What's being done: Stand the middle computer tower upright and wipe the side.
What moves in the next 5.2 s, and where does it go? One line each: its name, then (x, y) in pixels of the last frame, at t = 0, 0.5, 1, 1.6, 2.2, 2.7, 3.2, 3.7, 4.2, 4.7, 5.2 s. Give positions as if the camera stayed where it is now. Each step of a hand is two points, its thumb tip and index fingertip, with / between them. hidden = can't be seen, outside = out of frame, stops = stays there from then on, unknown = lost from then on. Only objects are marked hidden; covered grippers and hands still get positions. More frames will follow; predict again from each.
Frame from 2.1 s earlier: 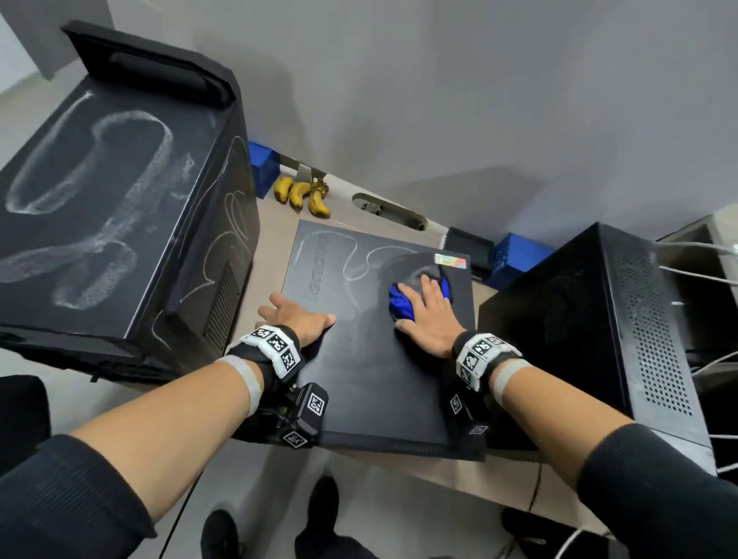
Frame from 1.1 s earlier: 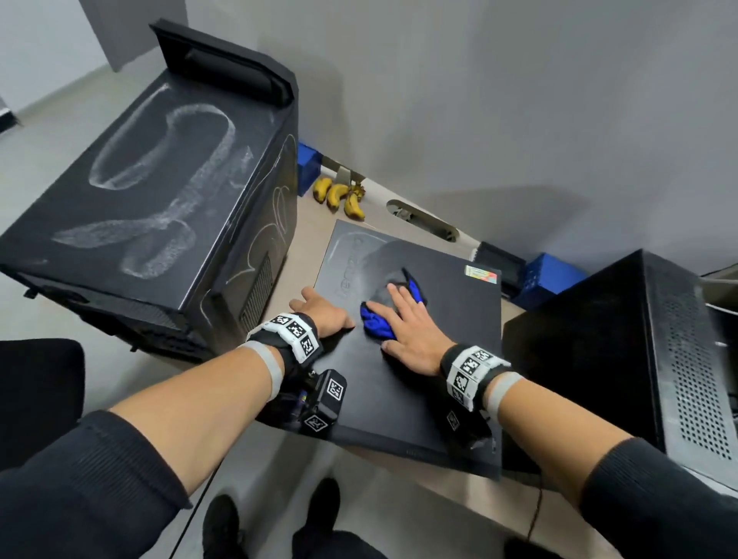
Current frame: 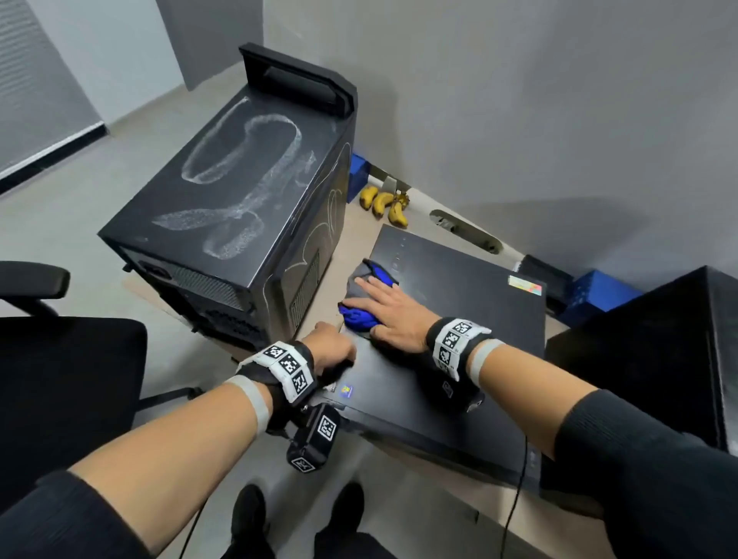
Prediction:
blue and gray cloth: (367, 295) (342, 364) (355, 346) (464, 346) (395, 238) (516, 276) (526, 313) (528, 296) (532, 288) (430, 248) (490, 297)
left hand: (357, 360)/(336, 352) (303, 365)/(305, 369) (303, 367)/(301, 369) (359, 299)/(338, 308) (379, 314)/(346, 293) stops
right hand: (374, 327)/(348, 296) (343, 410)/(318, 365) (346, 391)/(330, 344) (434, 374)/(445, 329) (379, 263)/(375, 232) (505, 284)/(513, 268) (527, 317)/(541, 305) (533, 301)/(542, 290) (536, 288)/(541, 279) (421, 262)/(428, 237) (468, 319)/(474, 286)

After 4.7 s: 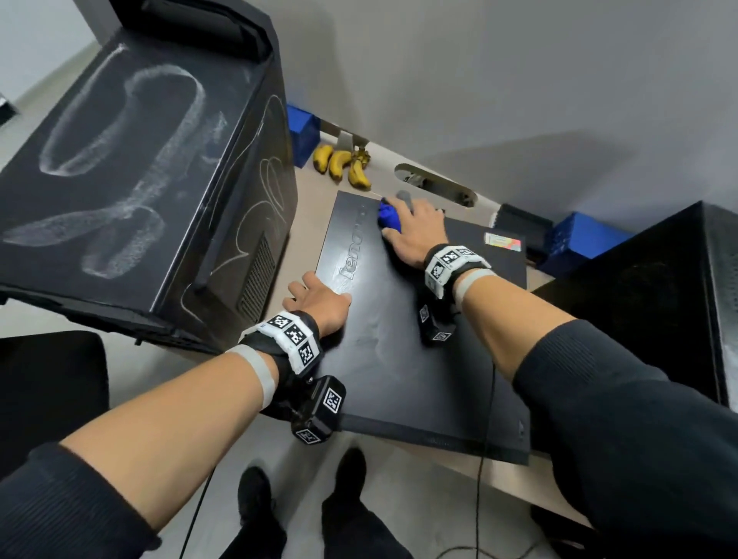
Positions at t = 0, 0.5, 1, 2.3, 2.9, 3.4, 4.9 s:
blue and gray cloth: (395, 213) (466, 261) (499, 424) (360, 549) outside (373, 524) (421, 396)
left hand: (344, 294)/(309, 279) (340, 295)/(302, 278) (327, 344)/(295, 321) (345, 521)/(352, 497) outside/(394, 554) (381, 509)/(401, 478) (357, 366)/(390, 382)
right hand: (386, 231)/(391, 201) (444, 289)/(448, 251) (459, 441)/(487, 402) (399, 489)/(416, 546) (362, 530)/(376, 509) (392, 531)/(384, 521) (489, 421)/(462, 427)

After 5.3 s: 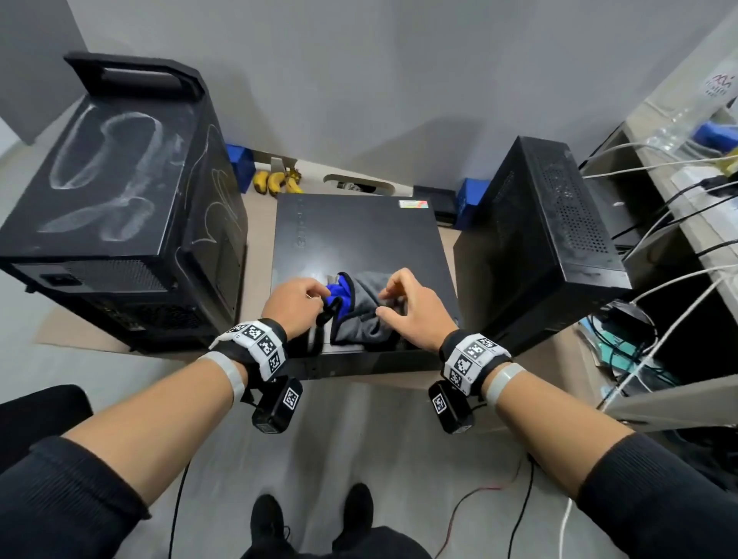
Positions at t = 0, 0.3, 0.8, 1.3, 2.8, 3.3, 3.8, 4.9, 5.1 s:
blue and gray cloth: (360, 308) (342, 297) (426, 285) (291, 310) (316, 231) (389, 227) (386, 317) (392, 327) (414, 316)
black Lenovo computer tower with stickers: (360, 277) (360, 277) (360, 277) (360, 277) (360, 277) (360, 277) (360, 277) (356, 275) (367, 254)
left hand: (314, 303)/(330, 299) (273, 308)/(246, 307) (269, 302)/(268, 323) (246, 284)/(287, 308) (293, 330)/(272, 339) (292, 328)/(257, 331) (258, 339)/(265, 339) (265, 321)/(262, 333) (275, 279)/(276, 287)
right hand: (379, 309)/(386, 292) (327, 325)/(322, 291) (405, 307)/(419, 278) (285, 341)/(266, 307) (296, 257)/(299, 224) (368, 246)/(378, 218) (370, 346)/(374, 304) (388, 365)/(385, 313) (403, 354)/(412, 302)

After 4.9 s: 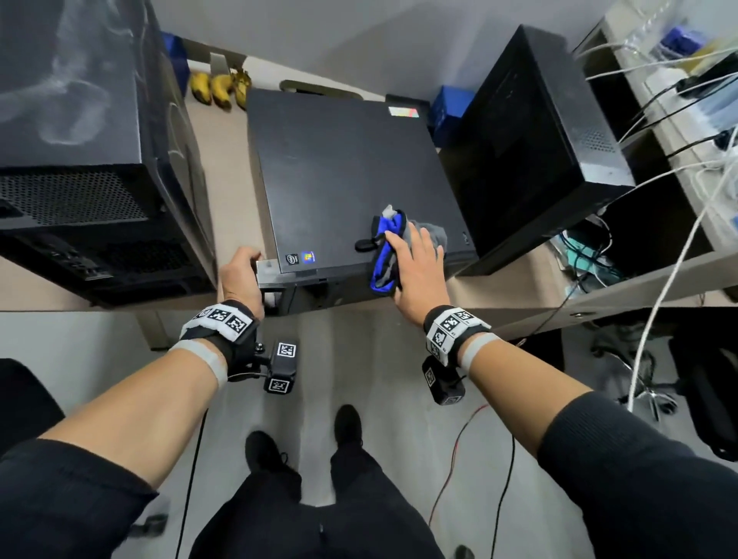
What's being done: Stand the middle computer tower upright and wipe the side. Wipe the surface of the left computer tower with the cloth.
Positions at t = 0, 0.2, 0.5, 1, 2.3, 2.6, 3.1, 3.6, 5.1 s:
blue and gray cloth: (399, 248) (420, 234) (437, 224) (436, 231) hidden (403, 264) (436, 232) (381, 248) outside
black Lenovo computer tower with stickers: (352, 196) (361, 171) (373, 137) (411, 115) (443, 121) (442, 123) (449, 125) (455, 121) (400, 122)
left hand: (262, 253)/(263, 267) (277, 200)/(278, 210) (352, 99)/(358, 134) (507, 85)/(485, 114) (464, 117)/(442, 103) (459, 116)/(441, 101) (464, 113)/(446, 100) (456, 125)/(436, 97) outside
right hand: (397, 287)/(391, 234) (412, 274)/(419, 219) (408, 254)/(439, 206) (409, 244)/(439, 204) (336, 264)/(350, 264) (389, 250)/(388, 251) (418, 217)/(406, 223) (376, 229)/(367, 235) outside

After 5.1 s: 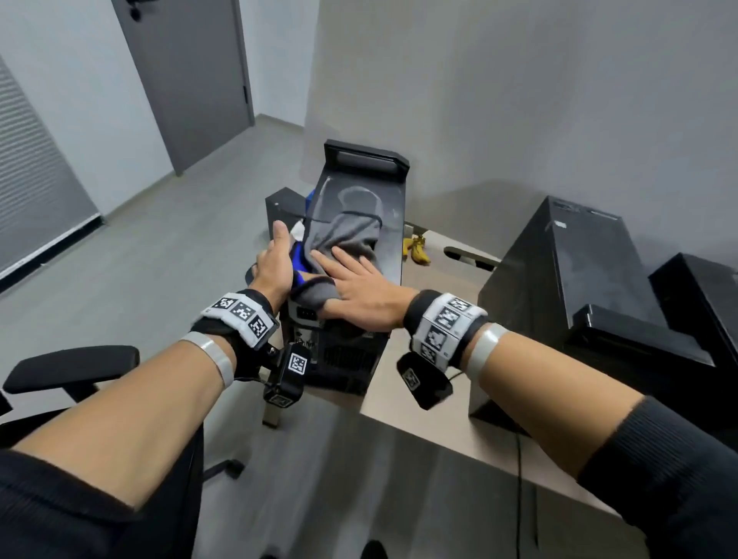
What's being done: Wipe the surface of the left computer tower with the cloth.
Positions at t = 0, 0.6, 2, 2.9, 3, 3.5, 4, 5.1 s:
blue and gray cloth: (334, 256) (350, 245) (336, 352) (343, 342) (342, 345) (390, 349) (364, 326) (405, 353)
left hand: (277, 219)/(285, 243) (295, 213)/(330, 238) (342, 249)/(320, 231) (342, 247)/(323, 235) (342, 247)/(322, 234) (343, 249)/(324, 234) (338, 245)/(325, 232) (346, 250)/(326, 232)
right hand: (316, 305)/(305, 259) (330, 295)/(319, 254) (339, 360)/(335, 351) (345, 344)/(338, 337) (344, 352)/(336, 343) (395, 347)/(389, 349) (366, 327)/(360, 318) (408, 356)/(400, 339)

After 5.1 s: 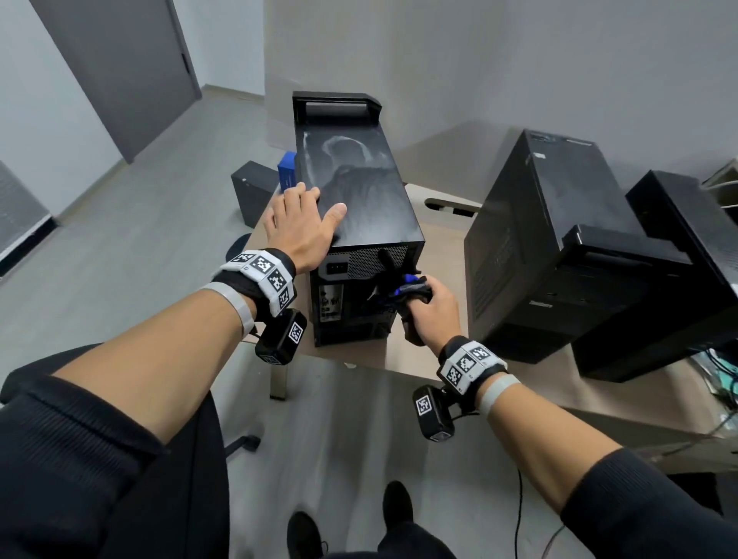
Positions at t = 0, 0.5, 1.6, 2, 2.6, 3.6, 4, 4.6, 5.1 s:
blue and gray cloth: (407, 300) (366, 338) (407, 219) (344, 214) (348, 213) (358, 161) (369, 182) (370, 160) (333, 152)
left hand: (337, 204)/(312, 190) (337, 216)/(311, 188) (333, 196)/(316, 192) (318, 155)/(325, 161) (360, 219)/(345, 185) (363, 168)/(366, 135) (367, 193)/(392, 166) (366, 166)/(384, 138) (337, 155)/(328, 127)
right hand: (411, 302)/(401, 287) (357, 331)/(354, 327) (423, 177)/(421, 169) (360, 258)/(345, 205) (389, 196)/(400, 184) (394, 187)/(416, 185) (395, 179)/(416, 180) stops

